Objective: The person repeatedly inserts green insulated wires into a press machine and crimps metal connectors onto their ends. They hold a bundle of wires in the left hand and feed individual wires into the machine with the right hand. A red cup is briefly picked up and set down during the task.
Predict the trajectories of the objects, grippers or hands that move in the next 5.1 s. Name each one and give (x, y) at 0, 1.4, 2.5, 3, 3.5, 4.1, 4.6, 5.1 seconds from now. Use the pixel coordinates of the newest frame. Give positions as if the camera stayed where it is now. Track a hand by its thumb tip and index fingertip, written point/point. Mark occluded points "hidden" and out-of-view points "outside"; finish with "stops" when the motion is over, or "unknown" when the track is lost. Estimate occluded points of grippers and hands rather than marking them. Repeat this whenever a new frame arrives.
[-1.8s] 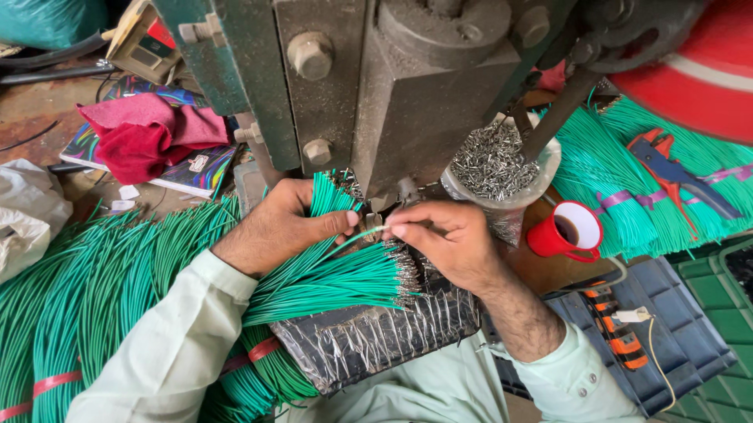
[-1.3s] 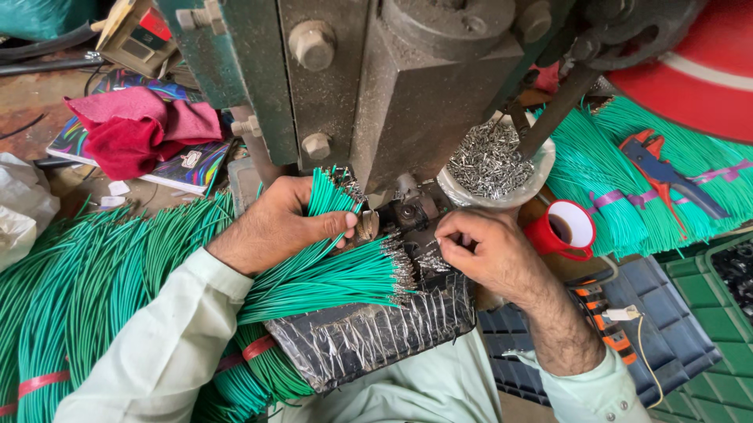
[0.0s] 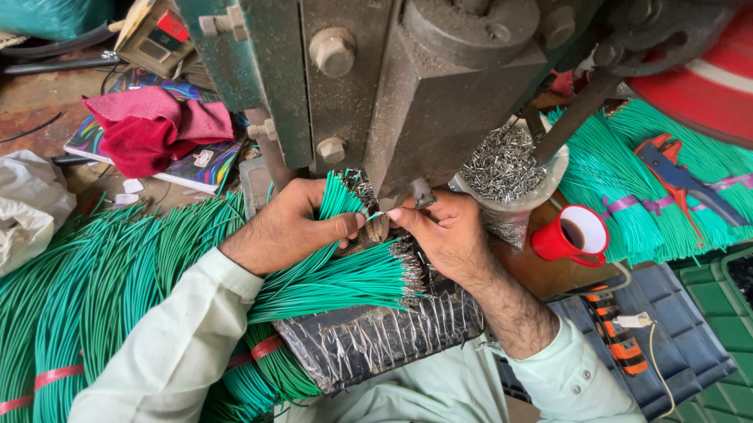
right hand: (397, 216)/(398, 216) (395, 216)/(395, 214) (429, 215)/(420, 209) (396, 214)/(395, 211) (450, 256)/(437, 246) (414, 213)/(408, 205) (396, 213)/(392, 209) (395, 215)/(393, 213)

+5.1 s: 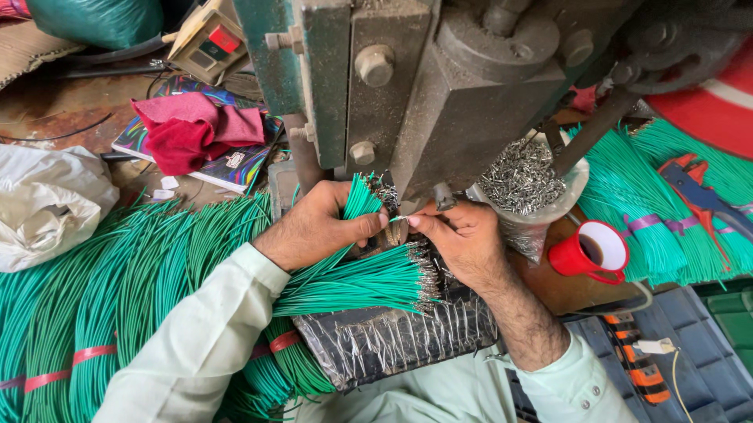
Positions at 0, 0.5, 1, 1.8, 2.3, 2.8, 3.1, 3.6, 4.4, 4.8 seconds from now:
right hand: (415, 221)/(413, 218) (418, 224)/(415, 218) (458, 251)/(453, 247) (415, 221)/(415, 219) (443, 265)/(439, 253) (435, 221)/(428, 216) (421, 217)/(416, 214) (415, 221)/(415, 217) (460, 243)/(450, 231) (421, 218)/(416, 213)

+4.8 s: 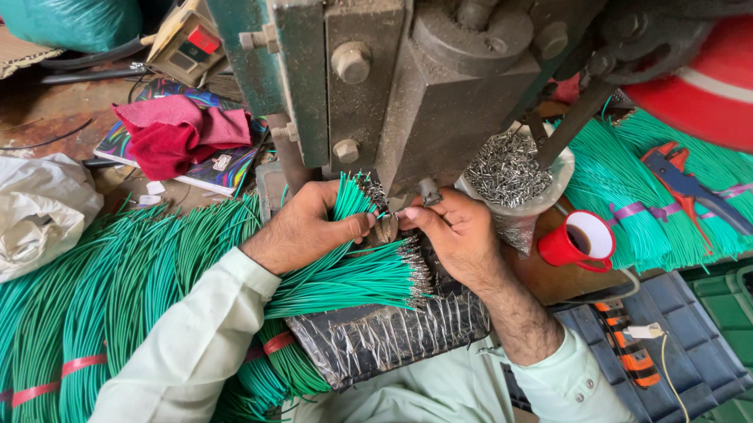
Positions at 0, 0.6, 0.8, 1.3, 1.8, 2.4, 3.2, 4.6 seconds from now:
right hand: (410, 213)/(405, 209) (411, 228)/(405, 220) (440, 256)/(435, 246) (413, 215)/(406, 210) (404, 215)/(402, 212) (457, 270)/(455, 259) (402, 217)/(400, 213) (408, 216)/(403, 209)

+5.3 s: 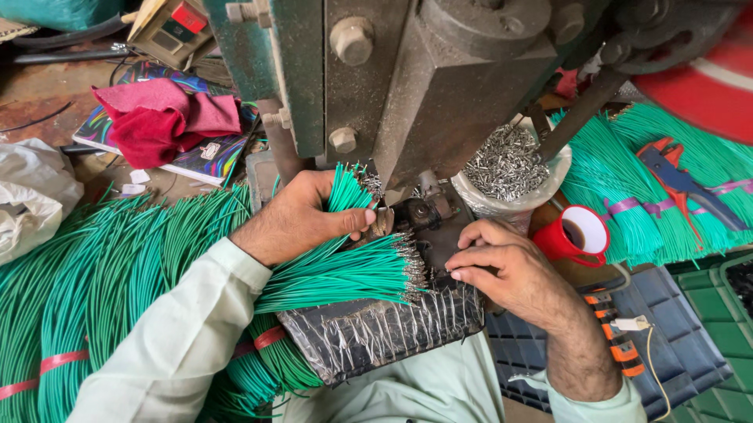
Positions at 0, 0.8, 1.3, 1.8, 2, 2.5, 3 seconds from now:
right hand: (456, 270)/(451, 262) (409, 203)/(404, 200) (400, 209)/(400, 208) (439, 276)/(435, 267) (436, 240)/(432, 233) (400, 210)/(399, 208) (434, 205)/(427, 198)

